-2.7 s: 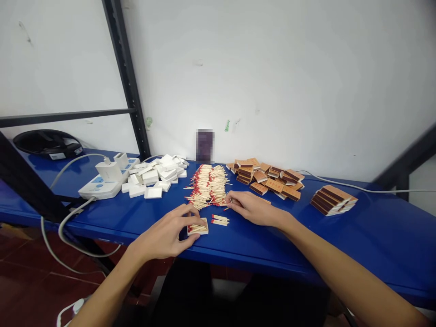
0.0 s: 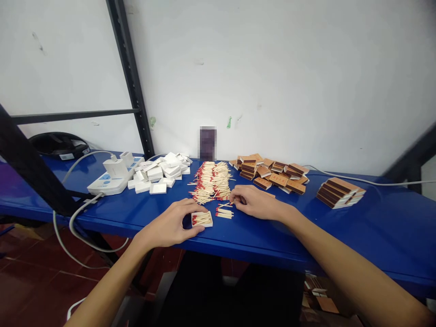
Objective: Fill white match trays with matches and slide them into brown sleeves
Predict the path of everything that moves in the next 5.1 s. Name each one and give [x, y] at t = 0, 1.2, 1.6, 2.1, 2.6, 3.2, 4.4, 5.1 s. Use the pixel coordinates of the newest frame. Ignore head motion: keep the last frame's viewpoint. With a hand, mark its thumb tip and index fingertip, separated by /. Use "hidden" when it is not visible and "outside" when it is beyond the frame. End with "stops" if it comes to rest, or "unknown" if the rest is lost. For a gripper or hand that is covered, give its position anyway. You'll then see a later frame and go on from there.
small bunch of red-tipped matches: [225, 213] [220, 212] [219, 211] [219, 210] [219, 209] [218, 206] [205, 216] [201, 218]
left hand: [203, 228]/[208, 214] [203, 229]/[210, 207] [202, 229]/[209, 208] [202, 229]/[209, 207] [202, 229]/[210, 208] [202, 229]/[209, 205] [204, 229]/[205, 214] [204, 229]/[204, 216]
right hand: [237, 203]/[232, 205] [226, 217]/[226, 215] [225, 217]/[227, 213] [225, 216]/[227, 213] [227, 214]/[224, 213] [225, 210]/[223, 208] [212, 216]/[211, 209] [206, 220]/[206, 221]

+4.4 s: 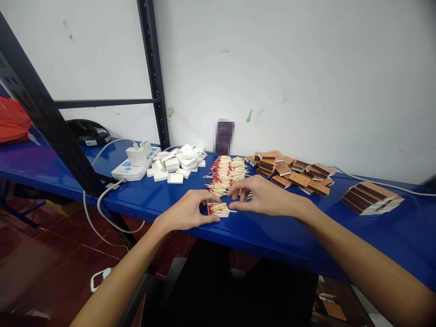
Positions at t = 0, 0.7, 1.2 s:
right hand: [230, 208]/[228, 201] [223, 211]/[222, 213] [227, 211]/[228, 213]

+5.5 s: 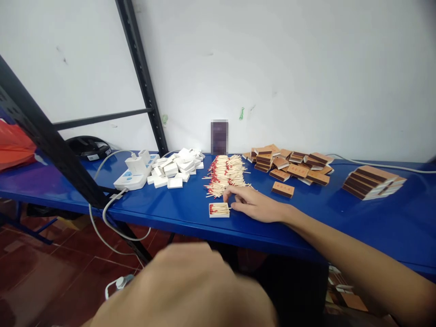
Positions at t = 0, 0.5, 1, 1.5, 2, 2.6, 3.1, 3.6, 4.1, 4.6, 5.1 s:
left hand: [232, 286]/[200, 284] [222, 213]/[216, 204] [221, 210]/[215, 207] [210, 197]/[204, 201] [209, 197]/[201, 211] [211, 200]/[208, 209] [212, 202]/[208, 210] [210, 201]/[208, 211] [210, 199]/[208, 209] [209, 199]/[208, 208] [207, 196]/[204, 204]
right hand: [233, 203]/[227, 204] [226, 205]/[224, 202] [223, 208]/[230, 210] [258, 181]/[256, 182] [254, 193]/[254, 195] [257, 186]/[257, 190] [254, 189]/[250, 192] [251, 191]/[253, 194] [246, 194]/[251, 197] [248, 197]/[244, 197] [245, 199]/[244, 201]

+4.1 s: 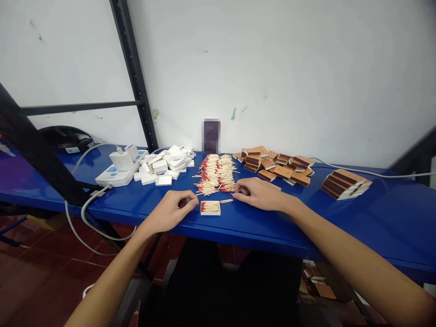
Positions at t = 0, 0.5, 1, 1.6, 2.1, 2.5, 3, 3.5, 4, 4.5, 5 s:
small bunch of red-tipped matches: hidden hidden hidden hidden hidden hidden hidden hidden [239, 200] [230, 201] [229, 203]
left hand: [198, 199]/[196, 210] [198, 199]/[196, 208] [195, 196]/[193, 204] [196, 198]/[194, 206] [197, 199]/[196, 207] [197, 199]/[197, 207] [197, 200]/[196, 208] [198, 201]/[197, 208] [199, 201]/[197, 208] [198, 201]/[197, 209] [199, 201]/[201, 201]
right hand: [234, 195]/[239, 197] [236, 197]/[232, 198] [233, 199]/[232, 202] [240, 190]/[242, 192] [244, 195]/[236, 196] [237, 198]/[234, 200] [239, 190]/[239, 191] [224, 198]/[225, 199] [240, 201]/[241, 200] [233, 202]/[237, 204] [247, 187]/[248, 186]

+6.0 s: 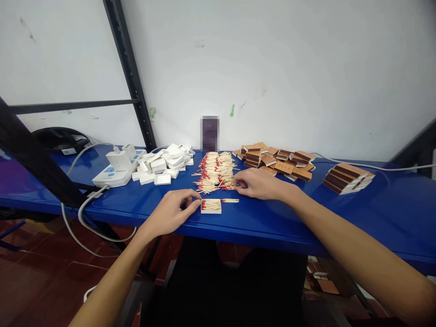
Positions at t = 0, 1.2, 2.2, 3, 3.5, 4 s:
small bunch of red-tipped matches: [230, 201] [228, 200] [230, 202] [230, 205] [230, 203] [215, 201]
right hand: [238, 189]/[240, 191] [228, 202]/[228, 201] [233, 206]/[235, 203] [237, 209]/[238, 208] [236, 208]/[238, 206] [224, 204]/[224, 204]

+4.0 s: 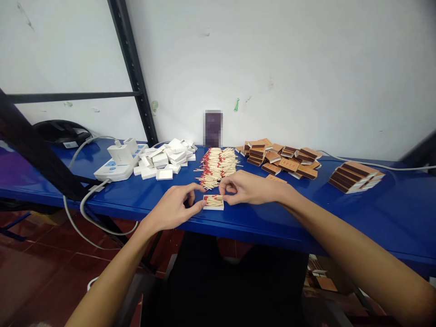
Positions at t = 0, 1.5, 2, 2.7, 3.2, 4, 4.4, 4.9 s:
brown matchbox sleeve: [276, 180] [276, 180] [276, 180] [276, 180] [276, 180] [274, 180] [248, 199] [229, 205]
left hand: [207, 202]/[206, 195] [207, 205]/[208, 202] [206, 205]/[205, 202] [207, 205]/[209, 198] [206, 204]/[208, 200] [205, 205]/[206, 199] [207, 208]/[209, 193] [207, 212]/[209, 196]
right hand: [227, 200]/[227, 200] [216, 204]/[217, 205] [216, 202]/[218, 205] [216, 202]/[219, 205] [214, 204]/[219, 206] [264, 179]/[261, 173] [250, 205]/[247, 198] [231, 213]/[227, 201]

